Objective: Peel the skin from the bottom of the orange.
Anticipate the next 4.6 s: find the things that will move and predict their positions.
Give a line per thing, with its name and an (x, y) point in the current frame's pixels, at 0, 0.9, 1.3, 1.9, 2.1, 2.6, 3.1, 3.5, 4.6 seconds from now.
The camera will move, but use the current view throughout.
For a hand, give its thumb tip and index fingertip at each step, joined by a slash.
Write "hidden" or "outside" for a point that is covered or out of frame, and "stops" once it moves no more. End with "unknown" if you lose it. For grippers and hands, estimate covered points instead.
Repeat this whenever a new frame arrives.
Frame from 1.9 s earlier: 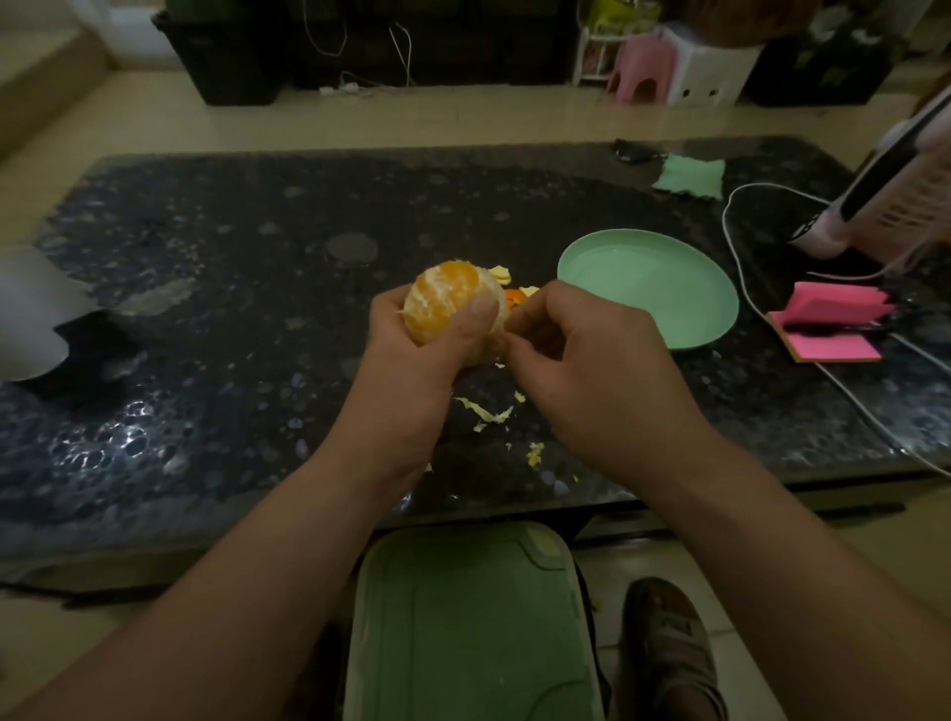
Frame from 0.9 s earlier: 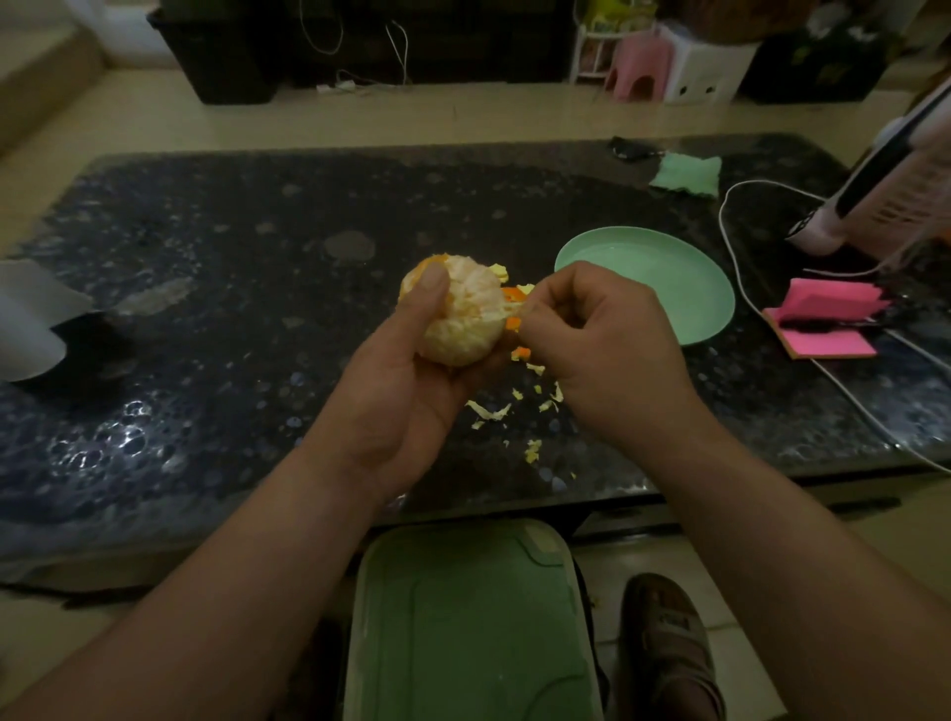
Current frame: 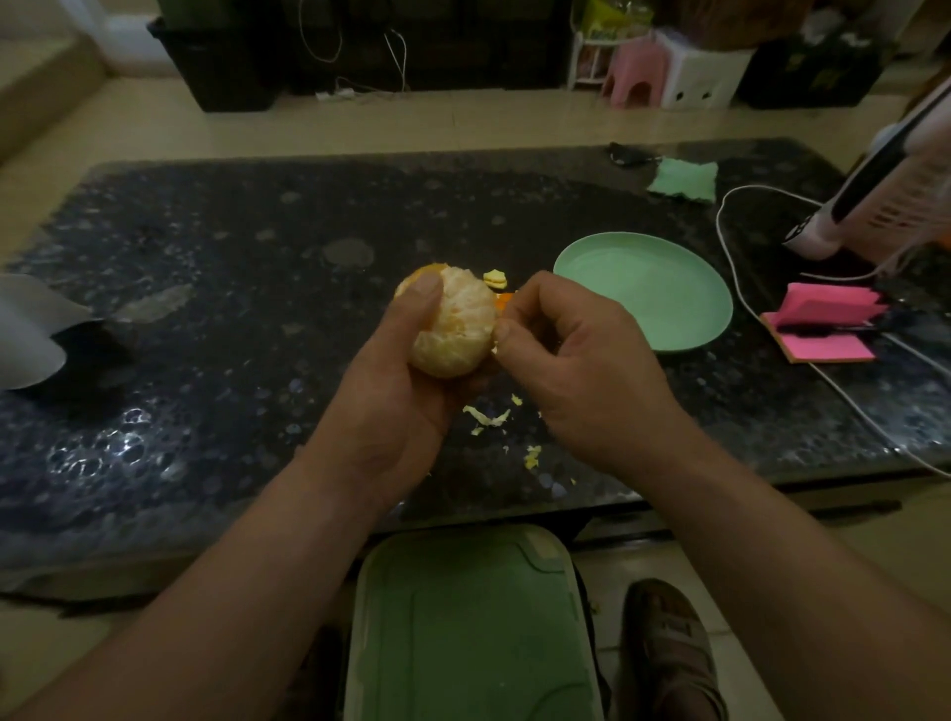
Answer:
peeled orange: (447, 320) (428, 326) (434, 327) (433, 329) (440, 331) (444, 339) (446, 334) (432, 324) (440, 325)
left hand: (434, 284)/(476, 287) (400, 284)/(466, 304) (409, 280)/(473, 299) (408, 276)/(468, 300) (415, 280)/(478, 307) (434, 289)/(482, 319) (427, 287)/(482, 308) (407, 274)/(469, 301) (413, 276)/(478, 305)
right hand: (501, 332)/(515, 353) (545, 334)/(557, 348) (503, 324)/(505, 315) (530, 317)/(541, 331) (506, 329)/(508, 322) (502, 339)/(512, 343) (508, 331)/(518, 337) (512, 316)/(503, 321) (530, 316)/(532, 338)

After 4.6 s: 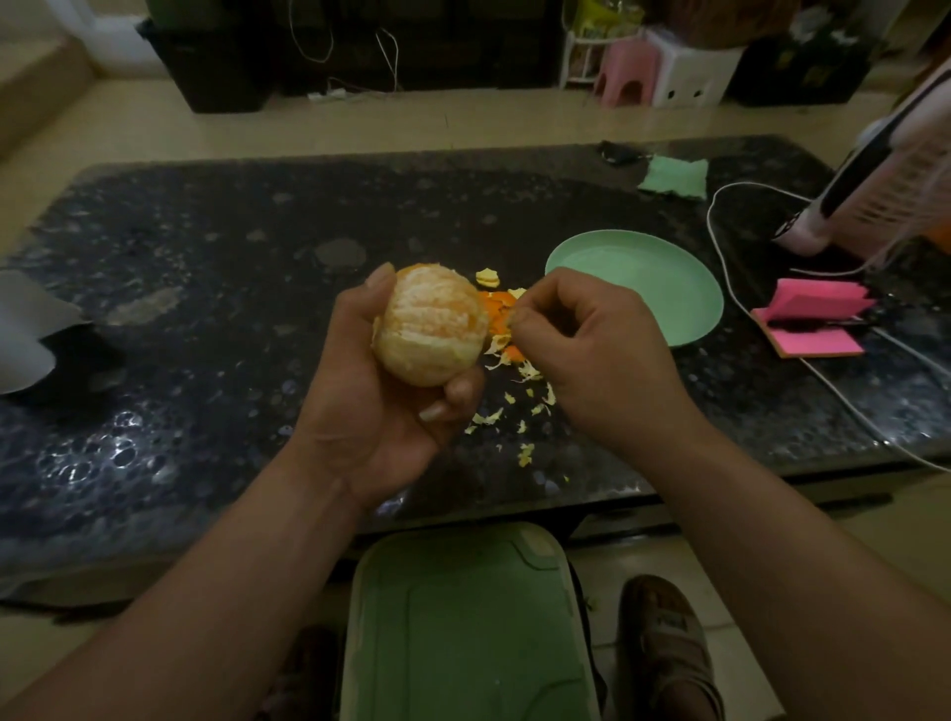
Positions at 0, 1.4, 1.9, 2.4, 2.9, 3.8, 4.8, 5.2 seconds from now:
peeled orange: (429, 324) (443, 332) (426, 323) (430, 330) (451, 326) (452, 320) (446, 312) (456, 320)
left hand: (401, 275)/(468, 303) (429, 291)/(472, 306) (395, 273)/(462, 295) (408, 285)/(471, 306) (484, 331)/(450, 309) (476, 342)/(451, 294) (478, 347)/(439, 280) (494, 359)/(447, 280)
right hand: (520, 314)/(522, 335) (501, 333)/(510, 346) (512, 318)/(514, 334) (538, 328)/(533, 327) (532, 327)/(552, 357) (500, 329)/(510, 322) (504, 335)/(504, 358) (511, 352)/(512, 368)

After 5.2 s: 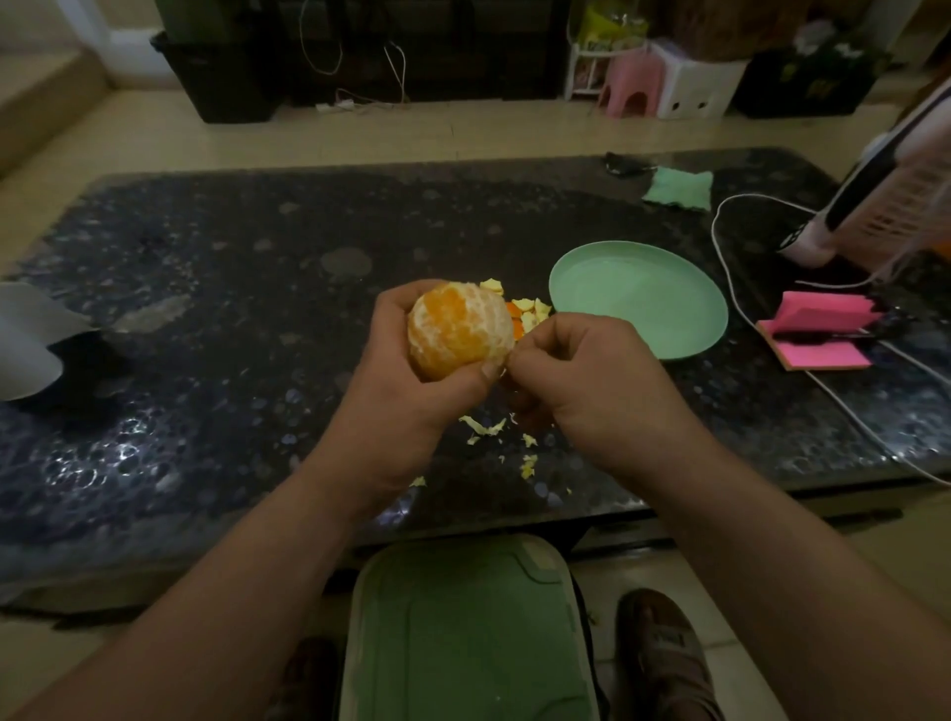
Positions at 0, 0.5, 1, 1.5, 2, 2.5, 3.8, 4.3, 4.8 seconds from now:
peeled orange: (459, 332) (453, 327) (455, 332) (459, 348) (470, 354) (481, 360) (443, 353) (423, 346) (444, 354)
left hand: (497, 371)/(451, 292) (473, 363)/(451, 302) (461, 352)/(459, 307) (488, 370)/(457, 319) (503, 386)/(472, 330) (505, 402)/(483, 329) (455, 367)/(466, 326) (428, 358)/(445, 326) (453, 364)/(467, 331)
right hand: (514, 364)/(515, 380) (527, 341)/(511, 369) (527, 331)/(530, 354) (511, 331)/(508, 302) (506, 329)/(510, 333) (544, 304)/(541, 315) (578, 361)/(546, 336) (538, 361)/(537, 364) (544, 338)/(527, 321)

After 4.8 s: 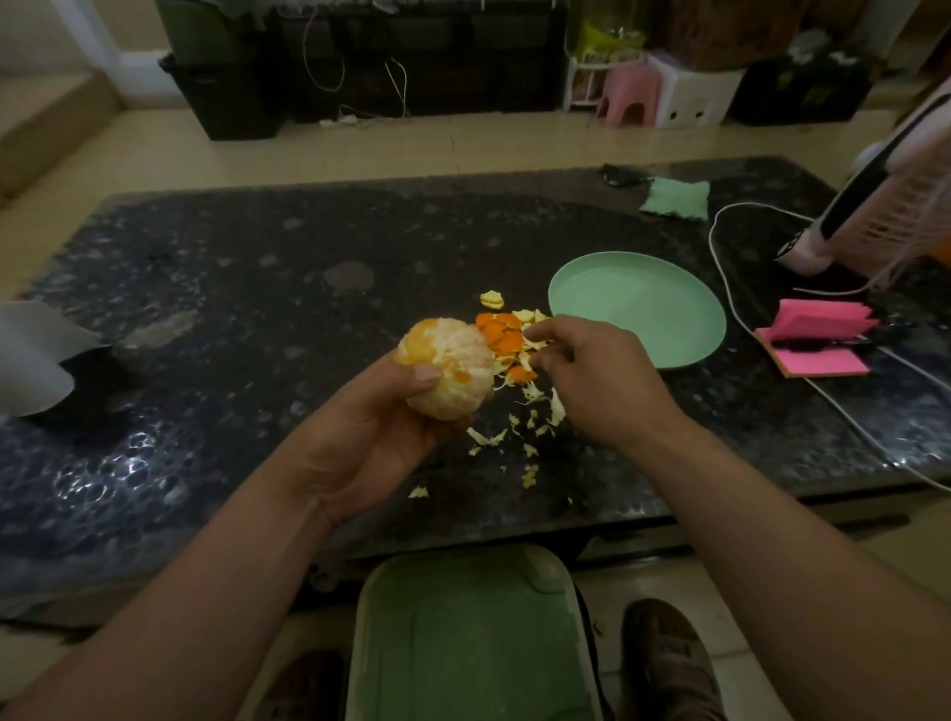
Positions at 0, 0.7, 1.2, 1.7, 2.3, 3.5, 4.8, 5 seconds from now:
peeled orange: (444, 367) (412, 347) (422, 351) (442, 368) (448, 354) (455, 351) (444, 340) (438, 338)
left hand: (452, 377)/(467, 344) (385, 347)/(457, 318) (399, 349)/(461, 323) (447, 383)/(477, 325) (474, 388)/(460, 332) (478, 373)/(452, 335) (459, 361)/(433, 319) (460, 359)/(426, 318)
right hand: (543, 350)/(527, 333) (520, 347)/(519, 352) (528, 323)/(528, 357) (493, 336)/(496, 344) (487, 353)/(501, 344) (497, 339)/(510, 346) (510, 347)/(503, 364) (497, 349)/(492, 361)

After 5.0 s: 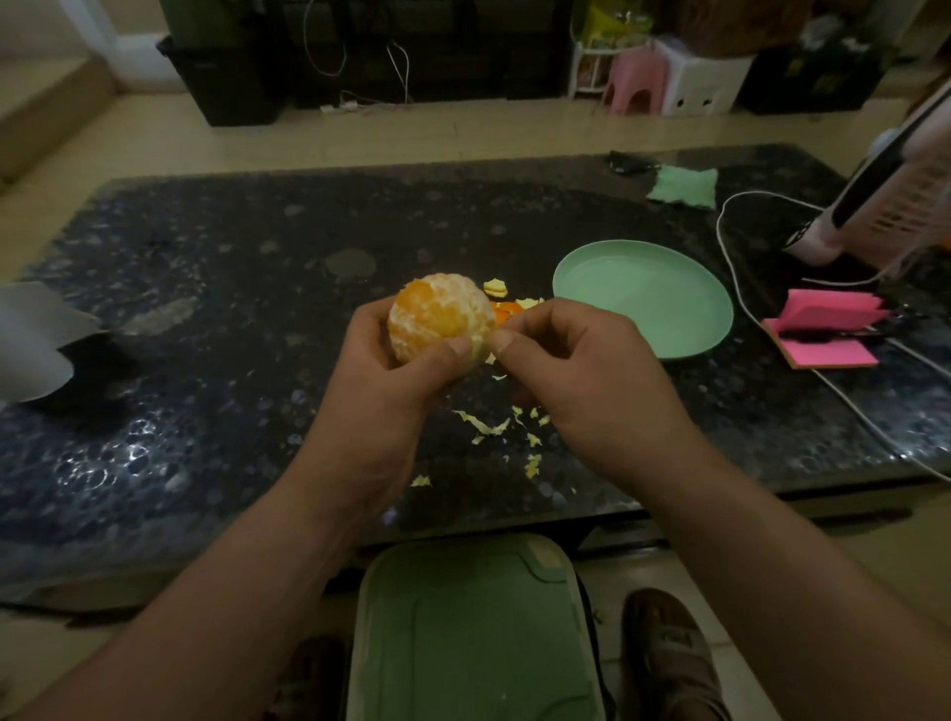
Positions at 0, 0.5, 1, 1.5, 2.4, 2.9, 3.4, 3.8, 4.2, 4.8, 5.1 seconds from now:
peeled orange: (441, 324) (446, 324) (445, 330) (444, 333) (437, 324) (448, 336) (445, 344) (447, 356) (447, 352) (451, 359) (446, 342)
left hand: (464, 345)/(430, 304) (461, 343)/(433, 305) (434, 332)/(466, 308) (439, 334)/(462, 309) (417, 315)/(464, 300) (433, 333)/(471, 314) (440, 333)/(461, 322) (445, 340)/(447, 336) (441, 337)/(455, 334) (456, 353)/(446, 344) (438, 341)/(463, 328)
right hand: (503, 336)/(498, 348) (522, 340)/(521, 358) (524, 325)/(520, 343) (493, 339)/(508, 344) (541, 311)/(544, 330) (540, 345)/(538, 329) (507, 349)/(508, 346) (508, 355)/(518, 362) (506, 360)/(507, 353) (513, 366)/(533, 376) (530, 340)/(523, 350)

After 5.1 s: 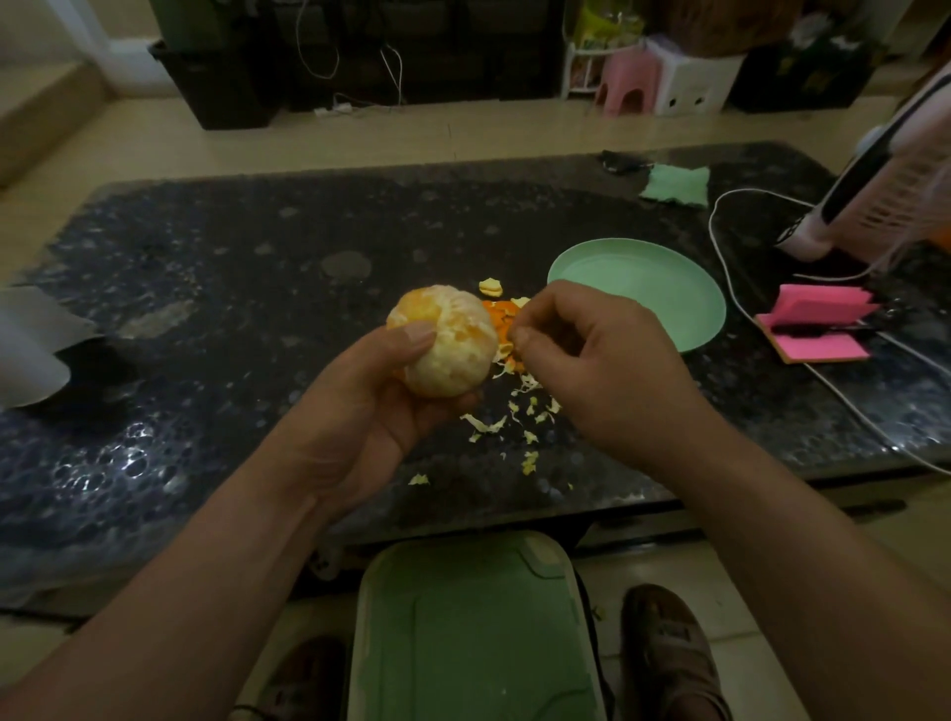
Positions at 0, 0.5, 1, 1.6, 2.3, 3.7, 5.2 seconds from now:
peeled orange: (441, 340) (443, 349) (451, 367) (438, 333) (446, 341) (449, 357) (442, 339)
left hand: (433, 339)/(458, 326) (436, 343)/(450, 331) (466, 363)/(445, 351) (417, 315)/(469, 302) (429, 335)/(467, 323) (435, 353)/(461, 336) (432, 330)/(463, 315)
right hand: (524, 337)/(518, 346) (505, 351)/(506, 348) (511, 367)/(526, 378) (493, 329)/(502, 337) (503, 340)/(508, 339) (507, 356)/(516, 365) (527, 351)/(535, 358)

